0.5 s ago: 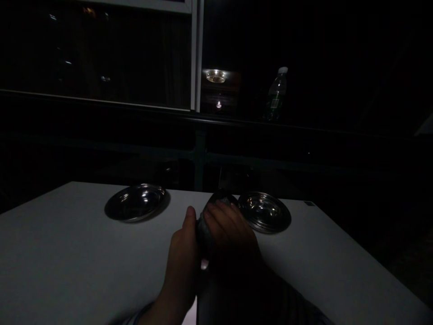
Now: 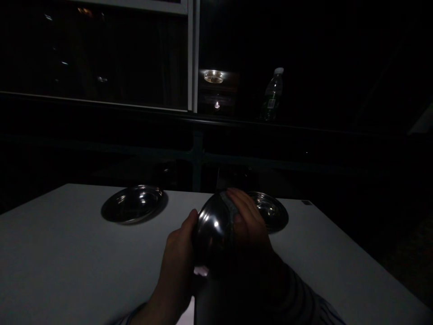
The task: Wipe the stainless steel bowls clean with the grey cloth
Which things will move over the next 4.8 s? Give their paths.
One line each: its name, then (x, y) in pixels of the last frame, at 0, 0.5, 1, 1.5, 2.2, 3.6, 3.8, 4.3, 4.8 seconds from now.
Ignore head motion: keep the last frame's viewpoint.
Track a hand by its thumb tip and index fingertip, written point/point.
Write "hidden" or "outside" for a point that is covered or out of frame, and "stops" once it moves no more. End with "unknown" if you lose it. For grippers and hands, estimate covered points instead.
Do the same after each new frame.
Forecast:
stainless steel bowl: (216, 231) (211, 219) (210, 235) (206, 223) (195, 208) (216, 232) (212, 237) (204, 218) (205, 223)
grey cloth: (231, 211) (244, 216) (214, 214) (202, 226) (213, 222) (223, 217) (227, 209) (199, 221) (195, 221)
left hand: (199, 212)/(207, 236) (178, 198)/(194, 212) (195, 210)/(204, 230) (187, 207)/(193, 210) (168, 202)/(174, 187) (192, 204)/(201, 223) (195, 206)/(202, 221) (176, 200)/(185, 199) (178, 203)/(187, 203)
right hand: (237, 215)/(225, 194) (252, 199)/(243, 184) (210, 232)/(202, 212) (187, 271)/(176, 242) (212, 248)/(204, 225) (199, 246)/(189, 224) (228, 217)/(219, 196) (196, 254)/(189, 221) (191, 255)/(188, 218)

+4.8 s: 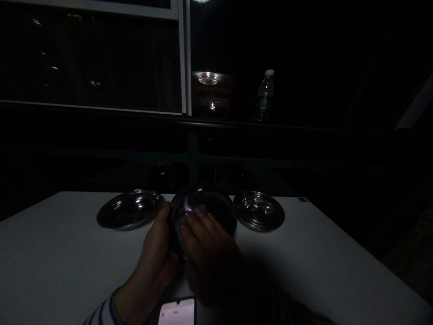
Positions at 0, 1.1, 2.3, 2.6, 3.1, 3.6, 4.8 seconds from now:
stainless steel bowl: (203, 226) (208, 241) (200, 225) (204, 225) (212, 234) (202, 237) (203, 228)
grey cloth: (193, 224) (216, 217) (198, 230) (203, 225) (219, 213) (198, 228) (232, 213)
left hand: (175, 207)/(184, 207) (192, 209)/(204, 233) (178, 208)/(189, 209) (187, 208)/(200, 216) (194, 211)/(210, 238) (189, 208)/(209, 221) (182, 204)/(189, 207)
right hand: (189, 258)/(185, 221) (220, 222)/(208, 206) (195, 264)/(184, 242) (193, 261)/(183, 240) (225, 219)/(216, 200) (198, 243)/(193, 218) (233, 210)/(230, 188)

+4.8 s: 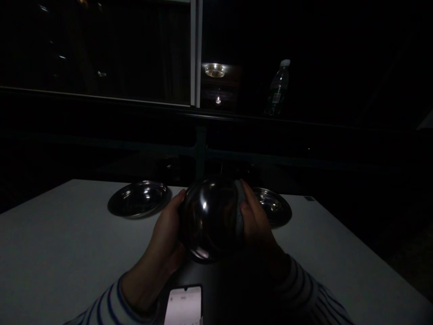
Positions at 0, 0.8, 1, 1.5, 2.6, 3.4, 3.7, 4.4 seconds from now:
stainless steel bowl: (212, 219) (218, 229) (215, 232) (217, 227) (218, 227) (218, 225) (215, 227) (213, 232)
grey cloth: (240, 207) (239, 213) (211, 216) (241, 210) (243, 216) (261, 240) (274, 241) (260, 243)
left hand: (191, 195)/(198, 198) (202, 202)/(210, 220) (197, 199)/(207, 221) (198, 198)/(206, 213) (202, 194)/(212, 215) (230, 228)/(228, 241) (238, 250)/(231, 256) (259, 227)/(260, 245)
right hand: (242, 204)/(239, 181) (243, 201)/(234, 187) (213, 230)/(205, 209) (242, 201)/(232, 185) (246, 198)/(238, 188) (270, 225)/(256, 222) (278, 223)/(265, 227) (266, 242)/(258, 219)

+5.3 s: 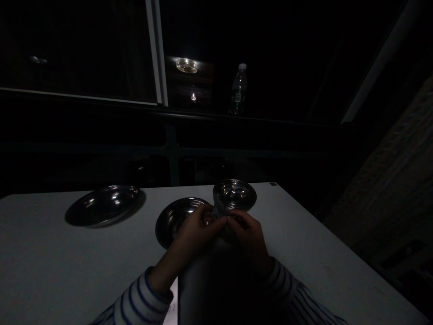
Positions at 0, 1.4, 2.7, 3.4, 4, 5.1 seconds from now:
grey cloth: (223, 219) (218, 219) (215, 212) (231, 216) (212, 230) (209, 253)
left hand: (225, 217)/(218, 212) (230, 229)/(222, 207) unknown
right hand: (227, 218)/(224, 214) (227, 220)/(217, 214) (221, 230)/(218, 228) (227, 225)/(219, 215) (254, 204)/(251, 195) (244, 203)/(241, 203)

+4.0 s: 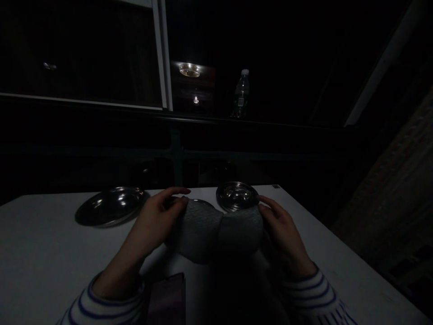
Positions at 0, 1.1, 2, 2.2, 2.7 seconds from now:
grey cloth: (216, 231) (215, 254) (207, 247) (203, 245) (191, 242)
left hand: (192, 200)/(191, 191) (165, 261)/(169, 269) (157, 256)/(159, 261) (178, 261)/(183, 233) (179, 224)/(182, 229)
right hand: (258, 206)/(255, 197) (248, 205)/(245, 205) (234, 202)/(231, 199) (216, 199)/(211, 197) (215, 208)/(206, 202)

